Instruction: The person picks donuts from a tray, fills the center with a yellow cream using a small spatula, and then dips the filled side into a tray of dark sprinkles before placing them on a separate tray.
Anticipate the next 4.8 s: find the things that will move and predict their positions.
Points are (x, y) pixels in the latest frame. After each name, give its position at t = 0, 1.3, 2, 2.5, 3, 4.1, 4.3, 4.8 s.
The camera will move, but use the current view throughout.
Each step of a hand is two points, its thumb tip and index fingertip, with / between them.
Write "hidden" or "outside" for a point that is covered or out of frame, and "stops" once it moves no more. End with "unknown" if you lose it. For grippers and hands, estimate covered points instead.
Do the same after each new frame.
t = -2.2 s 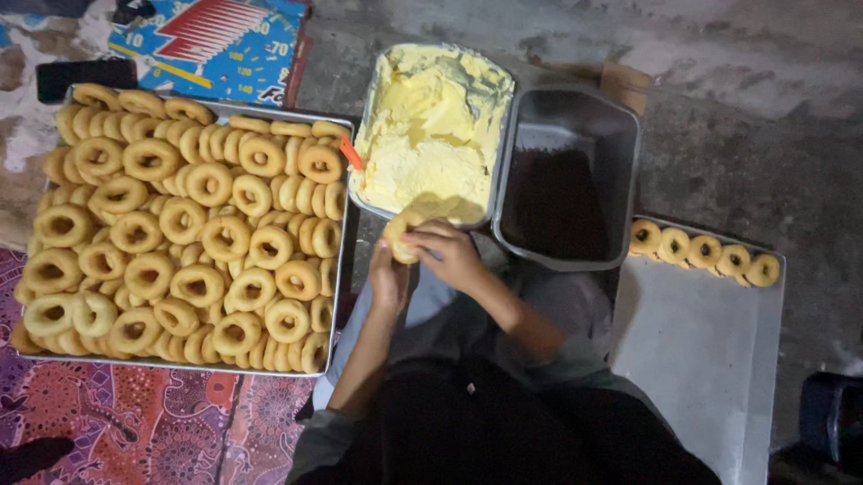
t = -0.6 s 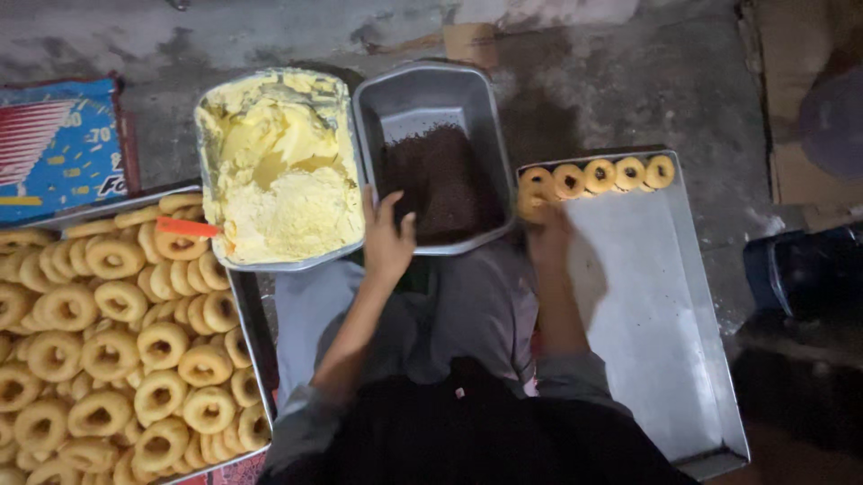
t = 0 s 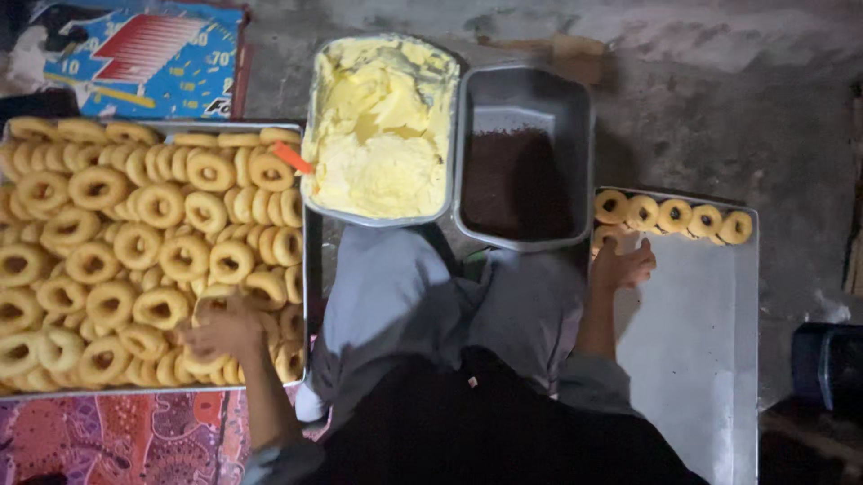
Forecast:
orange-handled spatula: (293, 159) (293, 159) (293, 159) (386, 160) (456, 160) (432, 226) (400, 225) (355, 202)
golden ring donut: (610, 241) (588, 248) stops
golden ring donut: (218, 304) (365, 210) (312, 232) (404, 264) (404, 266) (308, 293) (315, 291) (347, 273)
golden ring donut: (263, 290) (339, 246) (318, 249) (409, 256) (411, 257) hidden hidden hidden
left hand: (233, 285)/(191, 306) (317, 238)/(339, 231) (318, 236)/(325, 224) (399, 270)/(377, 240) (399, 268)/(388, 236) (306, 296)/(299, 279) (313, 292)/(301, 279) (342, 270)/(335, 264)
right hand: (612, 233)/(649, 238) (362, 233)/(359, 215) (309, 233)/(301, 225) (366, 156)/(369, 153) (463, 163)/(461, 153) (433, 253)/(423, 224) (415, 248)/(401, 224) (262, 165)/(225, 132)

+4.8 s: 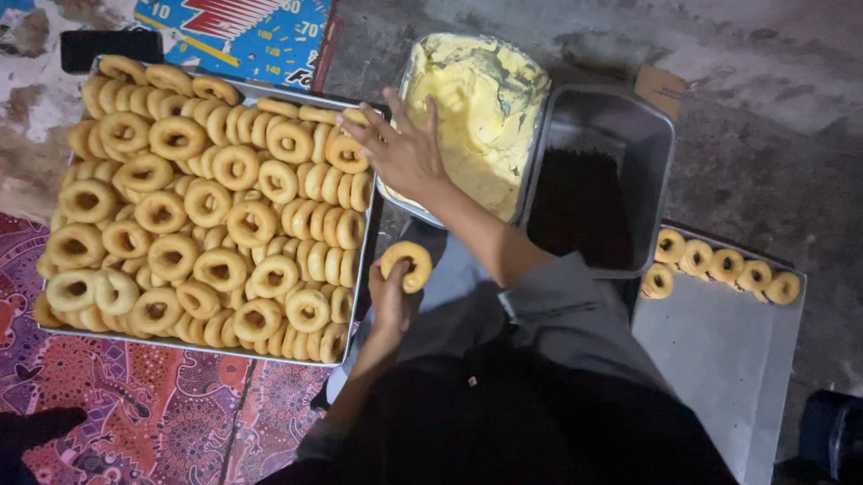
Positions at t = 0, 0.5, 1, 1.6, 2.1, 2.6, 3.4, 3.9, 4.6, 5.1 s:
orange-handled spatula: (438, 194) (395, 151) stops
golden ring donut: (406, 265) (439, 254) (478, 303) (521, 290) (478, 263) (446, 262) (448, 205) (448, 204) (461, 238) (532, 231)
golden ring donut: hidden (417, 256) (445, 256) (445, 257) (425, 254) (408, 259) (408, 237) (401, 247) (433, 246) (459, 257)
left hand: (403, 262)/(395, 254) (396, 238)/(409, 235) (420, 240)/(445, 236) (415, 240)/(444, 234) (397, 246)/(424, 233) (385, 254)/(412, 240) (377, 232)/(400, 221) (372, 239)/(401, 227) (414, 232)/(441, 223) (433, 241)/(460, 235)
right hand: (362, 148)/(341, 112) (429, 278)/(433, 217) (457, 314)/(469, 239) (493, 301)/(478, 265) (473, 272)/(472, 251) (436, 291)/(429, 275) (444, 219)/(438, 213) (444, 225)/(438, 213) (462, 259)/(453, 229) (494, 245)/(494, 218)

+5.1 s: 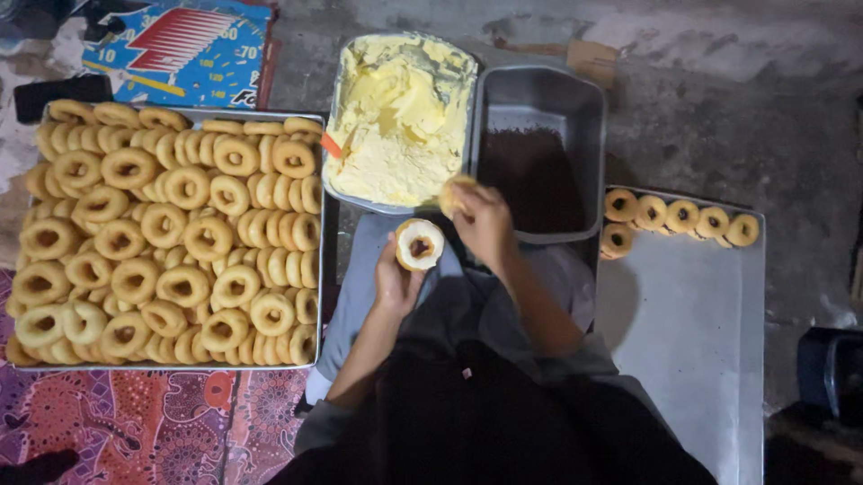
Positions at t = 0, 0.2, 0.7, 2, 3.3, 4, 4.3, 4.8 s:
golden ring donut: (457, 197) (428, 251) (545, 205) (663, 257) (645, 249) stops
golden ring donut: (418, 245) (415, 235) (491, 227) (659, 267) hidden hidden hidden hidden
golden ring donut: (235, 286) (235, 286) (235, 286) (235, 286) (288, 244) (397, 243) (407, 177) (411, 173)
golden ring donut: hidden hidden hidden hidden (283, 250) (385, 257) (379, 245) (379, 233)
left hand: (391, 232)/(417, 224) (394, 233)/(422, 225) (479, 221)/(490, 219) (390, 268)/(387, 259) (292, 245)/(257, 243) (371, 244)/(376, 242) (349, 234)/(372, 230) (347, 228)/(373, 220)
right hand: (442, 224)/(436, 198) (448, 256)/(437, 240) (535, 211)/(533, 198) (669, 248)/(665, 251) (468, 220)/(462, 218) (409, 254)/(417, 240) (401, 204)/(404, 190) (402, 206)/(394, 188)

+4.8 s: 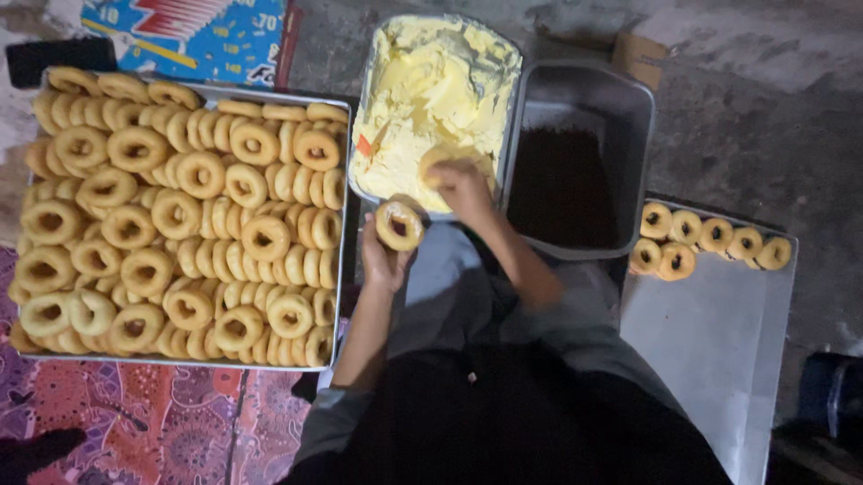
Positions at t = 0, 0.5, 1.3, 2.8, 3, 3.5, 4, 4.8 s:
golden ring donut: (442, 167) (403, 222) (588, 205) (704, 270) (713, 275) (695, 274) stops
golden ring donut: (398, 225) (395, 235) (536, 201) hidden hidden hidden hidden hidden
golden ring donut: (254, 143) (254, 143) (254, 143) (254, 143) (271, 138) (387, 248) (429, 191) (413, 197)
golden ring donut: hidden hidden hidden hidden hidden (409, 259) (390, 234) (386, 226)
left hand: (365, 217)/(393, 210) (372, 215)/(403, 207) (541, 197)/(537, 186) (312, 157)/(286, 138) (279, 144)/(231, 130) (386, 244)/(364, 222) (364, 229)/(387, 221) (358, 224)/(380, 209)
right hand: (427, 199)/(420, 181) (425, 232)/(416, 214) (592, 214)/(590, 199) (733, 270)/(763, 292) (726, 262)/(749, 275) (425, 247)/(425, 223) (419, 212)/(421, 191) (419, 214)/(413, 195)

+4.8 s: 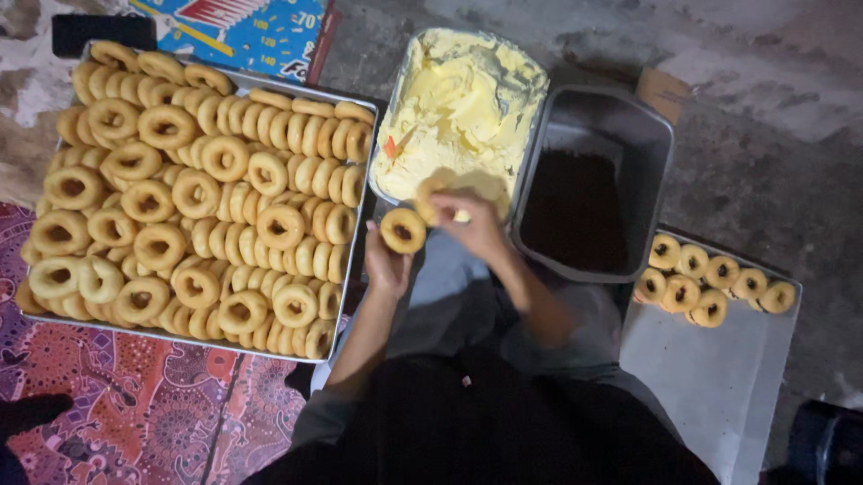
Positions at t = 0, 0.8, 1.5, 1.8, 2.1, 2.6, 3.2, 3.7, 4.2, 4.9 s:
golden ring donut: (434, 203) (436, 203) (579, 230) (586, 229) (561, 205) (756, 337) (734, 313) stops
golden ring donut: (402, 230) (413, 231) (556, 223) (550, 214) (566, 218) hidden hidden hidden hidden hidden
golden ring donut: (295, 304) (295, 304) (295, 304) (295, 304) (295, 304) (295, 304) (296, 297) (361, 240) (419, 255) (451, 191)
golden ring donut: (279, 226) (279, 226) (279, 226) (279, 226) (279, 226) (279, 226) (279, 226) (355, 248) (406, 269) (408, 233)
left hand: (375, 226)/(397, 214) (391, 230)/(408, 214) (552, 230)/(549, 220) (539, 209)/(548, 210) (550, 208)/(563, 207) (476, 223)/(475, 202) (305, 293)/(290, 279) (367, 237)/(335, 226) (385, 240)/(416, 235) (376, 229)/(402, 219)
right hand: (437, 221)/(433, 202) (443, 212)/(442, 195) (590, 234)/(598, 226) (608, 228)/(607, 218) (597, 215)/(620, 203) (773, 330)/(770, 322) (769, 311)/(784, 338) (510, 270)/(518, 245) (427, 274)/(430, 253) (433, 218)/(427, 207)

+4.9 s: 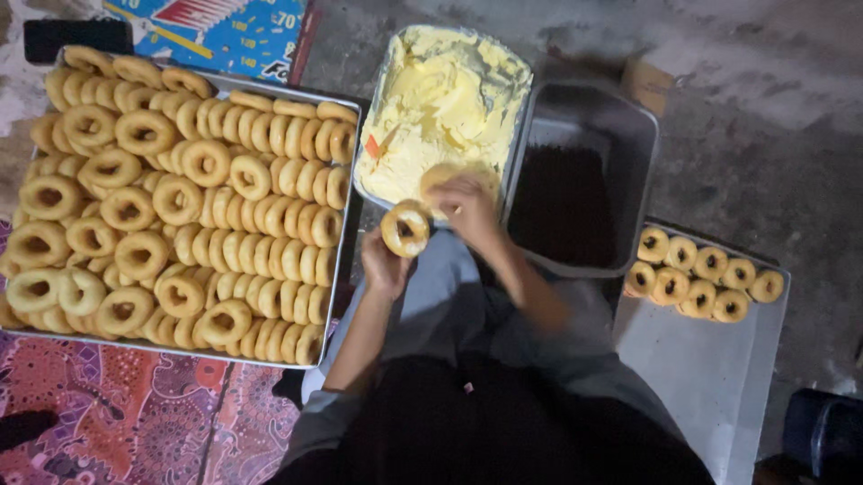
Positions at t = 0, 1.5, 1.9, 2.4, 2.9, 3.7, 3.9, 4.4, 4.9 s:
golden ring donut: (449, 186) (594, 196) (693, 237) (773, 323) (757, 315) stops
golden ring donut: (405, 229) (564, 212) (670, 249) hidden hidden hidden hidden hidden hidden
golden ring donut: hidden hidden hidden hidden hidden (334, 304) (409, 280) (444, 182) (409, 222)
golden ring donut: hidden hidden hidden hidden hidden (319, 310) (389, 302) (390, 246) (398, 236)
left hand: (372, 226)/(398, 215) (546, 199)/(562, 198) (572, 213)/(566, 189) (398, 268)/(382, 257) (253, 332)/(212, 360) (332, 309)/(308, 305) (385, 291)/(375, 281) (360, 236)/(390, 230) (382, 228)/(401, 214)
right hand: (431, 214)/(425, 202) (602, 216)/(614, 199) (695, 252)/(681, 238) (783, 324)/(761, 310) (749, 341)/(737, 345) (443, 321)/(435, 311) (418, 295)/(419, 281) (429, 212)/(421, 206) (430, 221)/(422, 212)

